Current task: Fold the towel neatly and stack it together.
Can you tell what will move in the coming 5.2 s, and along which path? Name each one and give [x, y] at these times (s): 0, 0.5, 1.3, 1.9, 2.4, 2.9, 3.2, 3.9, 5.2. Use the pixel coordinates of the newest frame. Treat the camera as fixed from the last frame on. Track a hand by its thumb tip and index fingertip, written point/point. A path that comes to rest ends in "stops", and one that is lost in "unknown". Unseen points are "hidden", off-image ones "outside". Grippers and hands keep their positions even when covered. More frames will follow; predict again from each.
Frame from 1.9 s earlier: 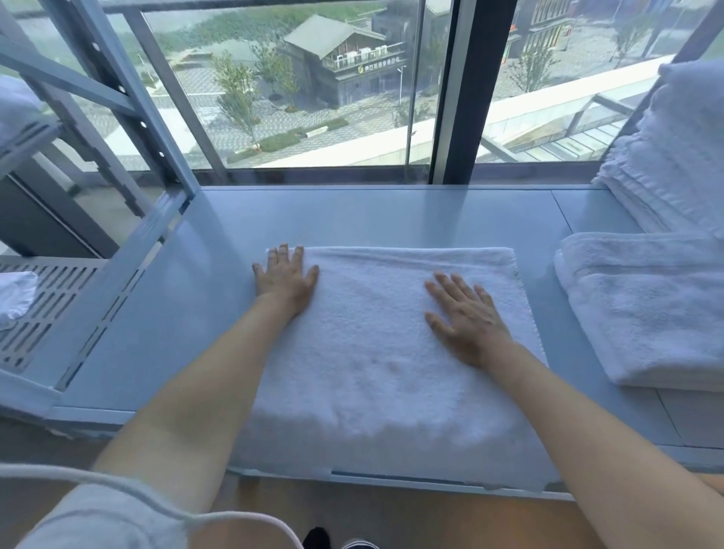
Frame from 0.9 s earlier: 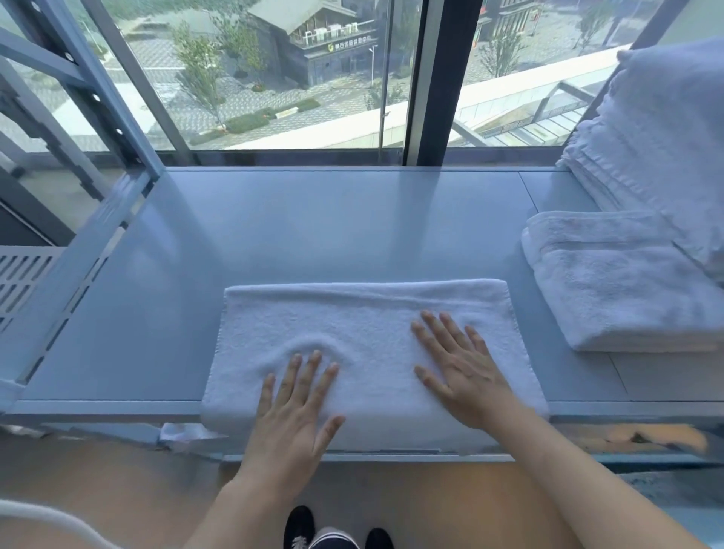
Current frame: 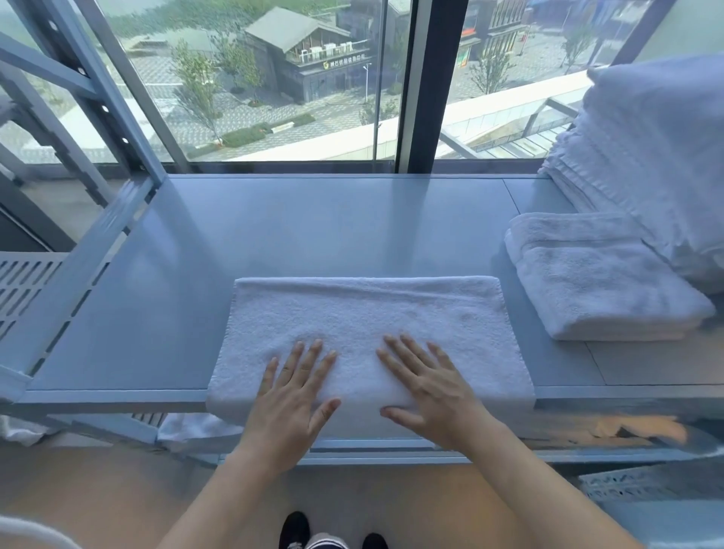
white hand towel: [369, 349] [369, 358] [263, 545] outside [399, 529] [351, 404] [334, 362] [336, 324] [335, 328]
left hand: [336, 395]/[329, 351] [288, 410]/[285, 363] outside outside [219, 503]/[242, 488] [213, 376]/[216, 375] [193, 308]/[216, 296] [273, 334]/[282, 307] [226, 392]/[251, 357]
right hand: [385, 407]/[383, 347] [460, 405]/[462, 350] [459, 504]/[429, 485] outside [576, 476]/[559, 471] [498, 350]/[478, 346] [472, 288]/[457, 287] [380, 306]/[378, 282] [455, 388]/[427, 358]

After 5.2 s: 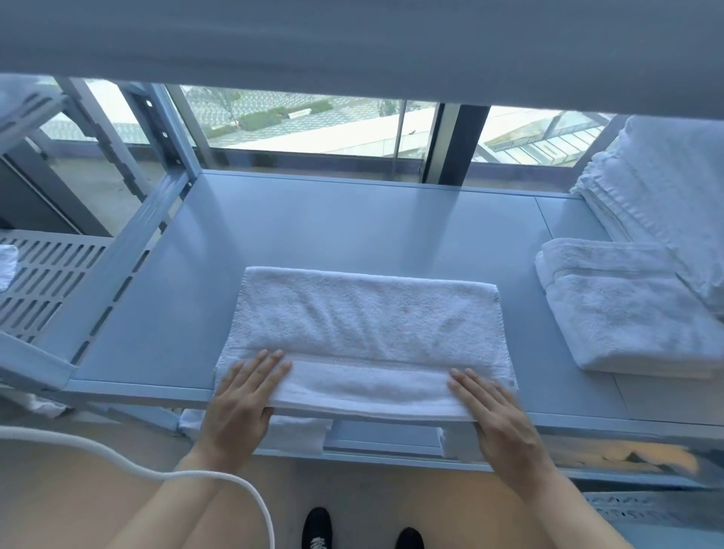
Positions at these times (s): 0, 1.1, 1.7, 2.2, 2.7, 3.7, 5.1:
white hand towel: [368, 342] [368, 328] [365, 329] [371, 329] [358, 347] [387, 353] outside
left hand: [261, 397]/[285, 363] [230, 373]/[267, 348] [358, 324]/[360, 294] [291, 309]/[283, 281] [290, 342]/[283, 320] [367, 414]/[361, 359] outside
right hand: [482, 410]/[456, 378] [500, 381]/[474, 366] [372, 332]/[378, 299] [436, 314]/[443, 287] [354, 353]/[360, 313] [407, 401]/[404, 353] outside

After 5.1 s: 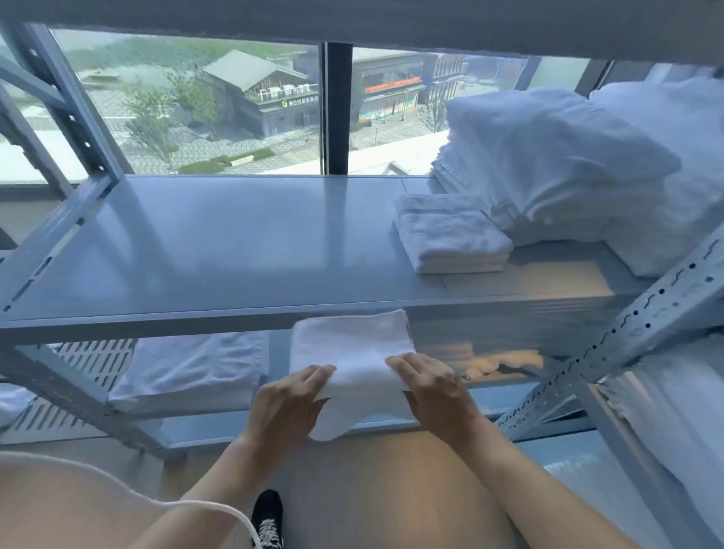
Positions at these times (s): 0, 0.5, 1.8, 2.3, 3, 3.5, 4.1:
white hand towel: [355, 364] [352, 377] [338, 275] [328, 276] [329, 283] [336, 280] [336, 280]
left hand: [328, 393]/[329, 374] [326, 369]/[324, 352] [254, 261]/[269, 239] [278, 280]/[288, 268] [257, 284]/[275, 269] [302, 265]/[308, 251] [342, 264]/[345, 247]
right hand: [415, 384]/[392, 365] [405, 358]/[385, 340] [278, 267]/[283, 247] [319, 281]/[314, 259] [356, 283]/[337, 270] [369, 256]/[365, 241] [435, 231]/[439, 217]

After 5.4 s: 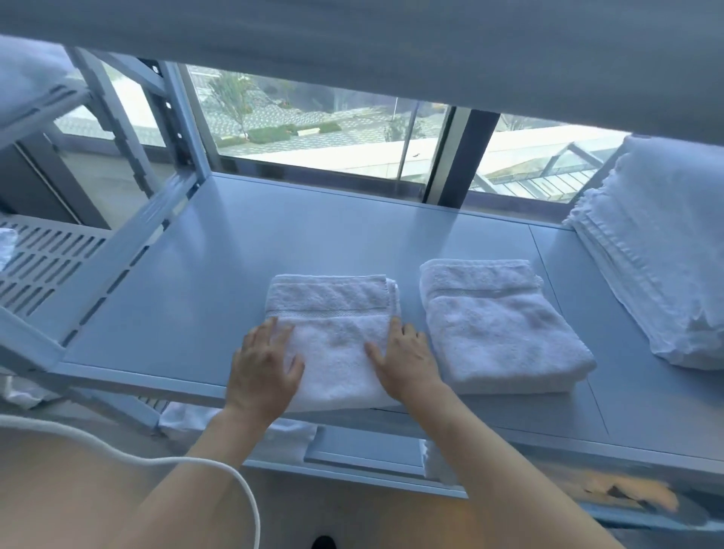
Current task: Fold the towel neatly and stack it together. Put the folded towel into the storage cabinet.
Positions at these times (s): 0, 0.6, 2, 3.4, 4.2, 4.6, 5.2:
white hand towel: [334, 337] [335, 341] [445, 306] [416, 338] [35, 410] outside outside
folded white towel stack: [500, 325] [500, 325] [500, 325] [519, 477] hidden hidden hidden
left hand: [297, 354]/[290, 328] [297, 350]/[284, 315] [472, 315]/[441, 283] [479, 383]/[396, 351] outside unknown
right hand: [370, 340]/[398, 316] [363, 341]/[390, 304] [539, 308]/[558, 295] [543, 358]/[601, 312] outside outside outside

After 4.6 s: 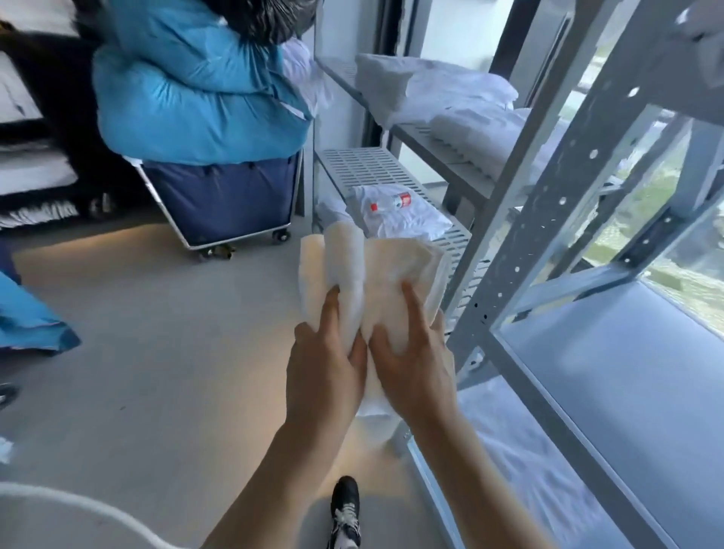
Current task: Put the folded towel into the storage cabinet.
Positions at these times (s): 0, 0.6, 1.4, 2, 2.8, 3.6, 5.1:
white hand towel: [371, 306] [283, 202] [163, 139] [42, 102] [13, 74] outside outside
left hand: [367, 328]/[332, 286] [278, 210]/[252, 193] [155, 150]/[133, 143] [38, 114]/[7, 104] [12, 82]/outside outside outside
right hand: [381, 328]/[409, 279] [296, 208]/[305, 179] [178, 149]/[184, 128] [59, 110]/[63, 88] [29, 79]/[29, 64] outside outside

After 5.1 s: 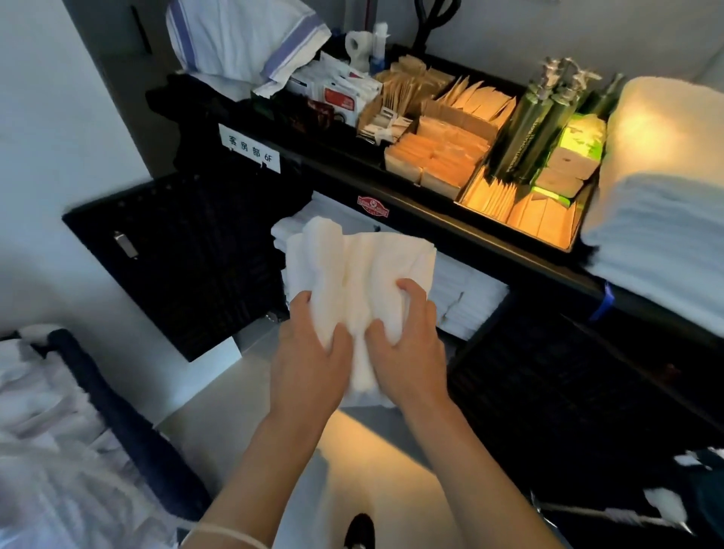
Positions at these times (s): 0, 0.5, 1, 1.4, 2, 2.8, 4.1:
white hand towel: [359, 300] [312, 273] [302, 239] [315, 219] [313, 221] [311, 214] [308, 214]
left hand: [340, 324]/[316, 298] [297, 291]/[275, 275] [284, 251]/[273, 231] [300, 222]/[293, 207] [293, 229]/[285, 209] [284, 215]/[272, 212] [277, 219]/[282, 208]
right hand: [377, 320]/[398, 281] [327, 285]/[337, 256] [318, 257]/[330, 237] [320, 234]/[338, 213] [334, 235]/[346, 217] [326, 227]/[351, 228] [308, 218]/[316, 205]

